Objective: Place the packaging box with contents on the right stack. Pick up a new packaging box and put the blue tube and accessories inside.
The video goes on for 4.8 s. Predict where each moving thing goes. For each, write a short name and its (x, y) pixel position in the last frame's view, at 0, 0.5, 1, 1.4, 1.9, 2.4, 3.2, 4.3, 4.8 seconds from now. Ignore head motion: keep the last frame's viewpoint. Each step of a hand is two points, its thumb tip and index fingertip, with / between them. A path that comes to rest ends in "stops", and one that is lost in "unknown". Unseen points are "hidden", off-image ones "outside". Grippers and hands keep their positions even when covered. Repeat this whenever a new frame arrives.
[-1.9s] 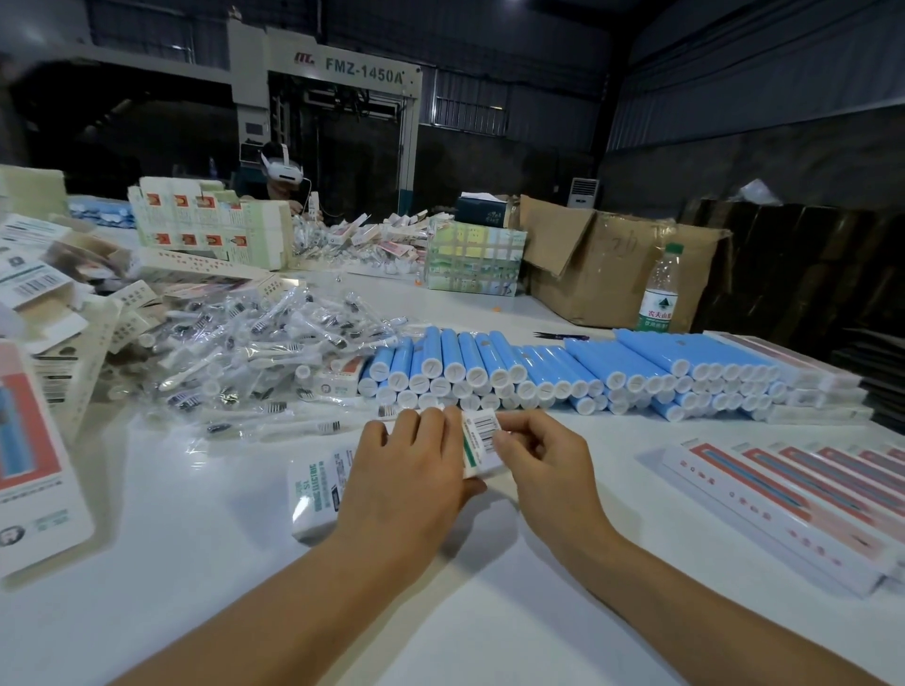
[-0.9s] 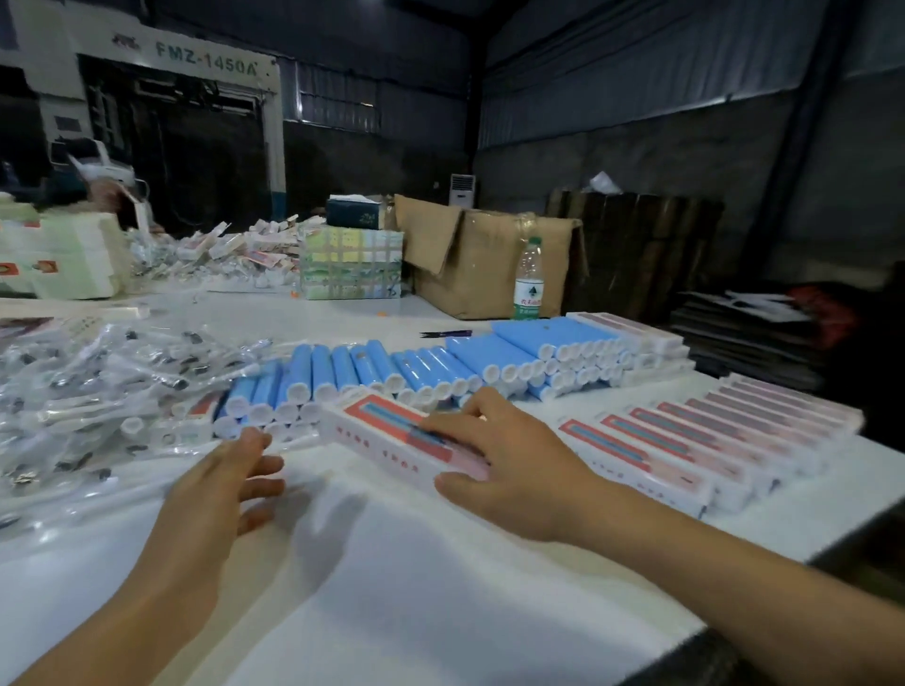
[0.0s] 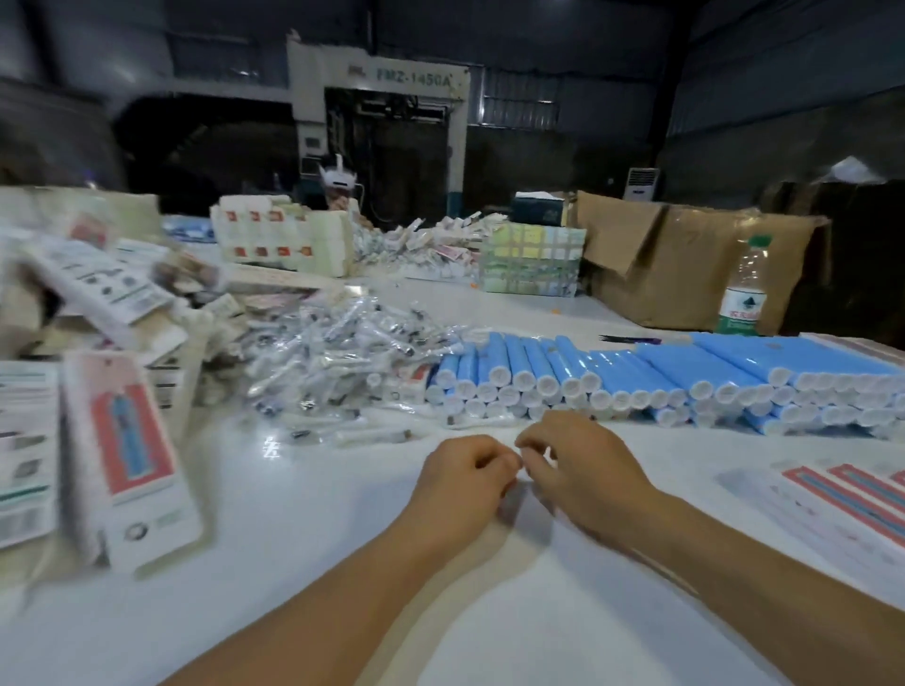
white and pink toothbrush box: (130, 453) (130, 453) (111, 452) (200, 378) (440, 496) (457, 475) (445, 462) (480, 487) hidden
left hand: (510, 458)/(523, 477) (427, 396)/(441, 400) (46, 524)/(170, 439) (266, 407)/(276, 365) (511, 453)/(501, 444) (530, 480)/(512, 409) (508, 450)/(491, 390) (528, 491)/(512, 431) unknown
right hand: (521, 439)/(514, 452) (513, 478)/(495, 486) (509, 474)/(483, 473) (489, 463)/(471, 471) (533, 447)/(531, 442) (589, 382)/(583, 404) (582, 333)/(621, 286) (518, 369)/(512, 388) unknown

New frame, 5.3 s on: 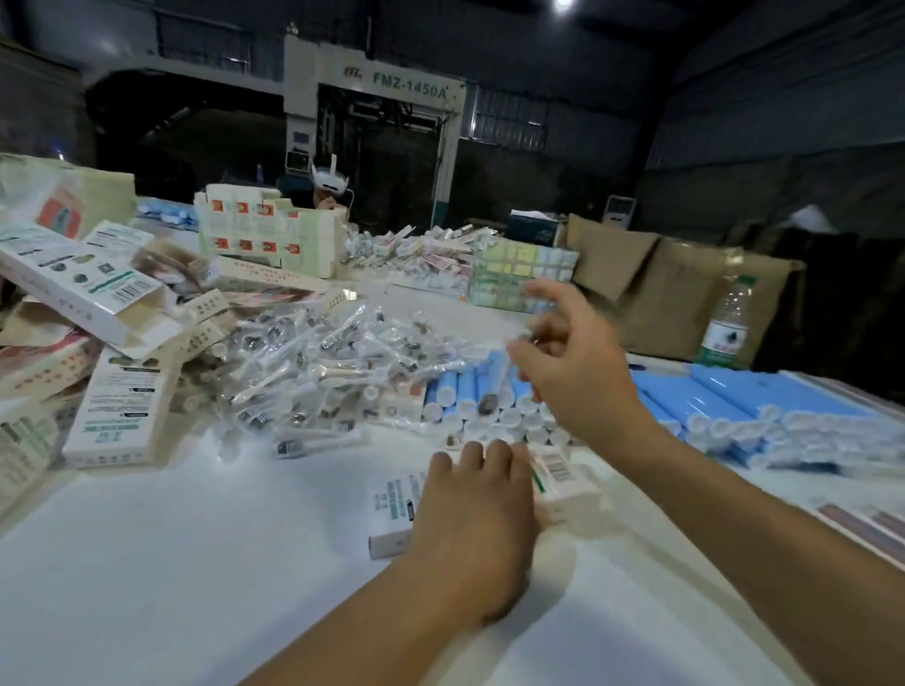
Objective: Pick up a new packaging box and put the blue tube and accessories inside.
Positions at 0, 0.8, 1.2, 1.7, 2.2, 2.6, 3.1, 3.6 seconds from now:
white and pink toothbrush box: hidden (501, 492) (478, 483) (480, 490) (490, 501) (505, 497) stops

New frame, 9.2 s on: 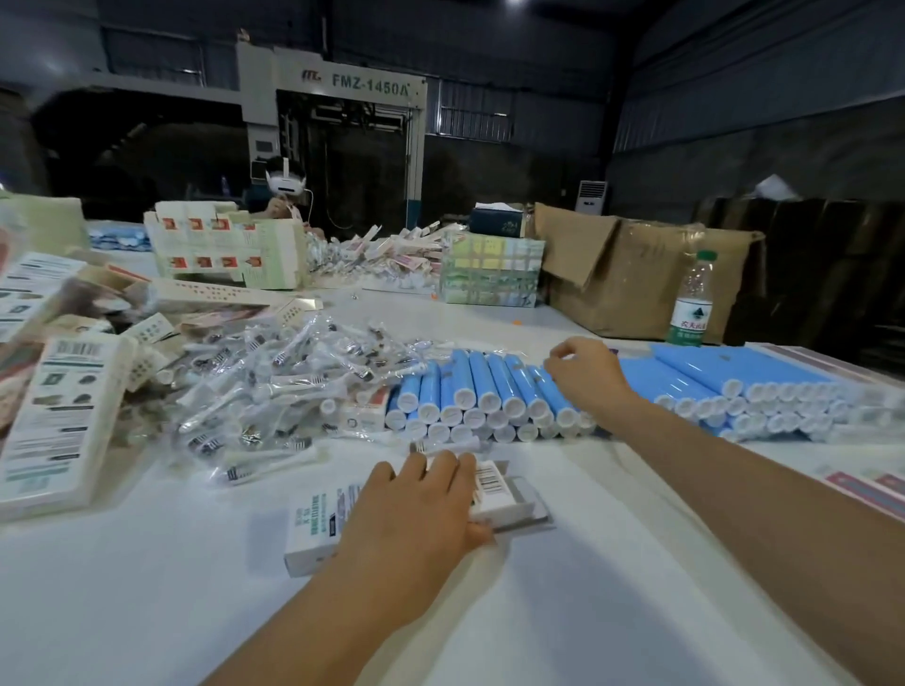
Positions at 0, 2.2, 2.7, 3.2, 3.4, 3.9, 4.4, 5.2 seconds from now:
white and pink toothbrush box: (403, 512) hidden (410, 504) (432, 513) (427, 511) (401, 510) (415, 520) (429, 525)
brush head in clear wrapper: hidden (213, 437) (554, 439) (544, 450) hidden hidden hidden hidden
right hand: (553, 362)/(548, 367) (244, 440)/(217, 434) (595, 422)/(597, 420) (564, 434)/(566, 443) (529, 425)/(510, 441) (517, 473)/(500, 490) (522, 482)/(516, 499) (512, 470)/(507, 455)

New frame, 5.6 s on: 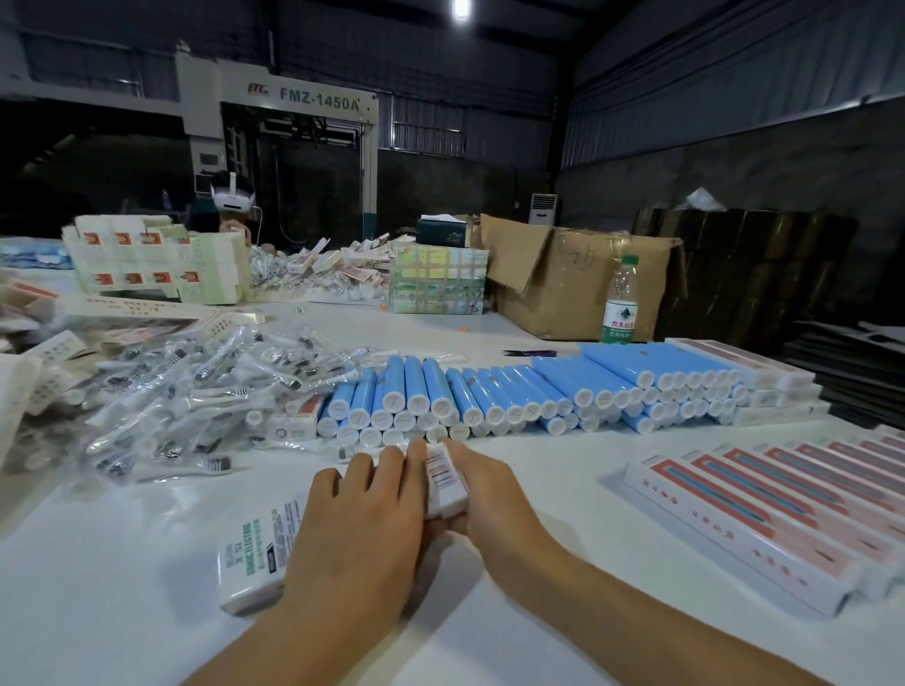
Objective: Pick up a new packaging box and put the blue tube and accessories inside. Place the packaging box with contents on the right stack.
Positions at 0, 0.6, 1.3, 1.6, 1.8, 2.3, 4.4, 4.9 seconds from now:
white and pink toothbrush box: (344, 526) (346, 520) (328, 520) (323, 525) (327, 525) (338, 469) hidden hidden
left hand: (422, 543)/(393, 457) (420, 529)/(393, 447) (420, 523)/(383, 441) (405, 542)/(377, 455) (433, 506)/(401, 418) (300, 367)/(343, 375) (142, 371)/(139, 390) (10, 441)/outside
right hand: (443, 442)/(412, 449) (450, 461)/(421, 445) (433, 453)/(438, 462) (433, 467)/(439, 489) (434, 459)/(429, 456) (369, 503)/(372, 423) (419, 527)/(406, 529) (403, 517)/(379, 520)

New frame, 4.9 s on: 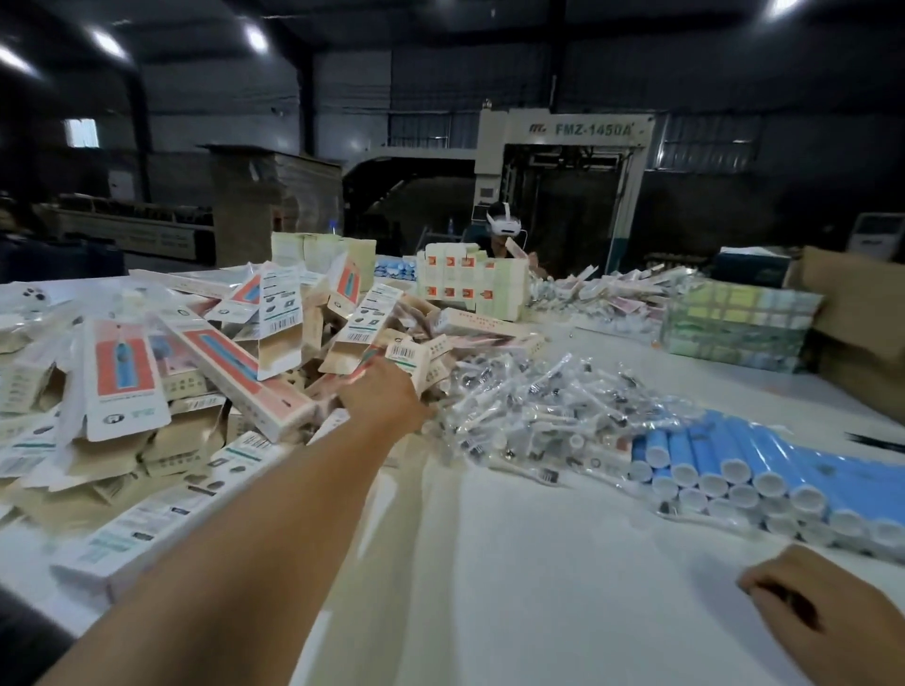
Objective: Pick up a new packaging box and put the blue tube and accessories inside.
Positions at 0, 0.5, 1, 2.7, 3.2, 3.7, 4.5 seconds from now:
white and pink toothbrush box: (396, 379) (702, 536) (699, 578) (726, 590) hidden hidden (708, 558)
left hand: (424, 410)/(365, 364) (711, 574)/(716, 459) (814, 605)/(764, 504) (822, 627)/(764, 521) unknown
right hand: (756, 616)/(743, 610) (864, 515)/(795, 527) (893, 538)/(863, 544) outside/(882, 505) unknown

